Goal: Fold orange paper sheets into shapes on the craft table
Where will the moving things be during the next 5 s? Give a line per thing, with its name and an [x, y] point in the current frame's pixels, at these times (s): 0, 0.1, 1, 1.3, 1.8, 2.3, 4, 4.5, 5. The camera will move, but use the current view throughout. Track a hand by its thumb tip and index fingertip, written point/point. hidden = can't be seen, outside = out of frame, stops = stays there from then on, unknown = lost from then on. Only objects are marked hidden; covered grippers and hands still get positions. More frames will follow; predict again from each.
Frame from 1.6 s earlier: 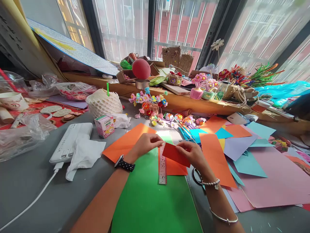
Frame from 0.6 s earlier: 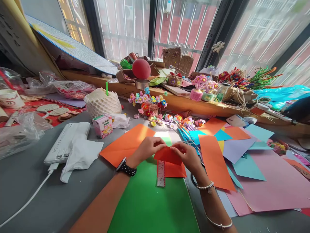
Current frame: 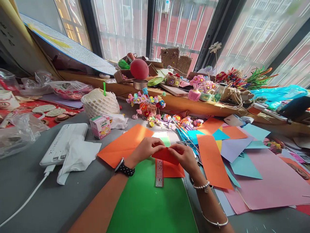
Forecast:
small folded orange paper: [166, 155] [164, 155] [168, 150] [166, 153] [164, 150] [167, 157] [162, 151] [160, 152] [162, 145]
left hand: [163, 145]/[164, 147] [163, 146]/[164, 148] [155, 138]/[155, 140] [162, 142]/[162, 143] [158, 140]/[157, 143] [158, 142]/[158, 144] unknown
right hand: [169, 149]/[167, 152] [169, 149]/[167, 152] [172, 146]/[170, 149] [171, 146]/[168, 150] [182, 143]/[180, 145] [169, 149]/[166, 151] [169, 147]/[167, 150] [167, 148]/[165, 151] [172, 145]/[168, 148]

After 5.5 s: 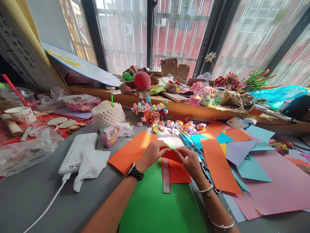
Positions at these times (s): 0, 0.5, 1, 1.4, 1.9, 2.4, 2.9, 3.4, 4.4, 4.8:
small folded orange paper: [172, 155] [175, 150] [173, 150] [176, 150] [173, 153] [171, 153] [171, 153] [171, 152] [177, 152] [172, 150]
left hand: [170, 149]/[171, 150] [162, 143]/[164, 143] [168, 150]/[169, 150] [168, 149]/[169, 149] [169, 152]/[172, 152] [167, 150]/[170, 150] [168, 152]/[171, 151] [167, 150]/[170, 148] [166, 143]/[167, 142] [170, 147]/[167, 151]
right hand: [176, 151]/[173, 153] [180, 149]/[178, 151] [180, 150]/[178, 151] [188, 147]/[186, 147] [176, 152]/[174, 153] [176, 152]/[173, 152] [176, 151]/[174, 149] [177, 151]/[173, 151] [182, 145]/[179, 148] [178, 149]/[176, 143]

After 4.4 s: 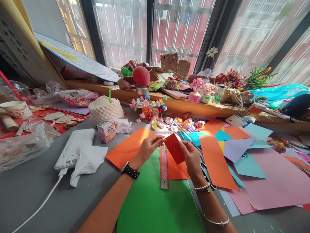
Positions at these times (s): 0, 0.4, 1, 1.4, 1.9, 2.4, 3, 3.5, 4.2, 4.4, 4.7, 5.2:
small folded orange paper: [175, 148] [171, 147] [166, 143] [166, 142] [169, 148] [174, 152] [180, 155] [181, 154] [181, 155] [178, 156] [176, 161] [175, 163]
left hand: [164, 140]/[165, 139] [168, 144]/[165, 148] [166, 144]/[166, 137] [168, 146]/[169, 138] [166, 143]/[170, 142] [171, 143]/[172, 139] [177, 143]/[176, 145] [176, 144]/[176, 146] [177, 145]/[177, 145] [175, 143]/[176, 145] [174, 144]/[174, 147] [173, 147]/[171, 149]
right hand: [180, 142]/[178, 144] [176, 145]/[174, 140] [166, 152]/[165, 138] [166, 152]/[165, 139] [177, 146]/[169, 146] [179, 145]/[177, 139] [182, 143]/[178, 142] [182, 144]/[178, 142] [182, 144]/[178, 143] [182, 143]/[178, 142] [180, 144]/[177, 146] [177, 145]/[175, 148]

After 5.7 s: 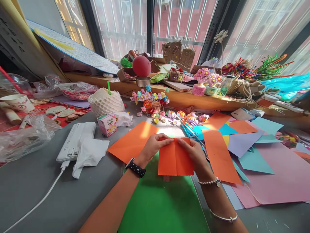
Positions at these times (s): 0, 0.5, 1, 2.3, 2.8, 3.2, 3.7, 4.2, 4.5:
small folded orange paper: [175, 157] [175, 156] [174, 155] [172, 153] [172, 152] [172, 151] stops

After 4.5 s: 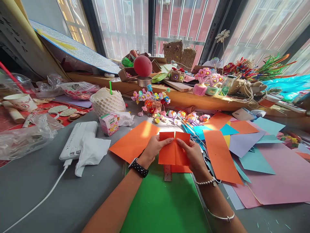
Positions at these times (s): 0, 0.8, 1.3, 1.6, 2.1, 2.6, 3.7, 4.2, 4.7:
small folded orange paper: [174, 149] [173, 145] [174, 144] [172, 143] [174, 141] [174, 139] [174, 136] stops

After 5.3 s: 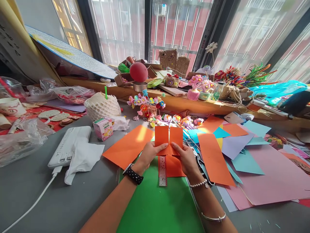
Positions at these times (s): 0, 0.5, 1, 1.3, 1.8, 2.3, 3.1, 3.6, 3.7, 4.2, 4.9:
small folded orange paper: [169, 140] [169, 140] [169, 136] [170, 136] [183, 136] [176, 135] [170, 144] [170, 147] [170, 148] [171, 150] [173, 150]
left hand: [168, 144]/[169, 142] [169, 145]/[169, 144] [171, 147]/[170, 147] [171, 146]/[170, 146] [169, 143]/[167, 145] [161, 139]/[156, 135] [167, 141]/[167, 142] [169, 142]/[170, 144] [169, 143]/[169, 143] [170, 145]/[169, 149] [172, 147]/[172, 149]
right hand: [173, 143]/[171, 143] [172, 143]/[171, 143] [173, 144]/[173, 146] [173, 144]/[173, 144] [176, 142]/[176, 143] [174, 142]/[172, 146] [176, 141]/[169, 141] [169, 146]/[166, 142] [168, 146]/[166, 143] [173, 143]/[169, 151] [173, 142]/[170, 148]

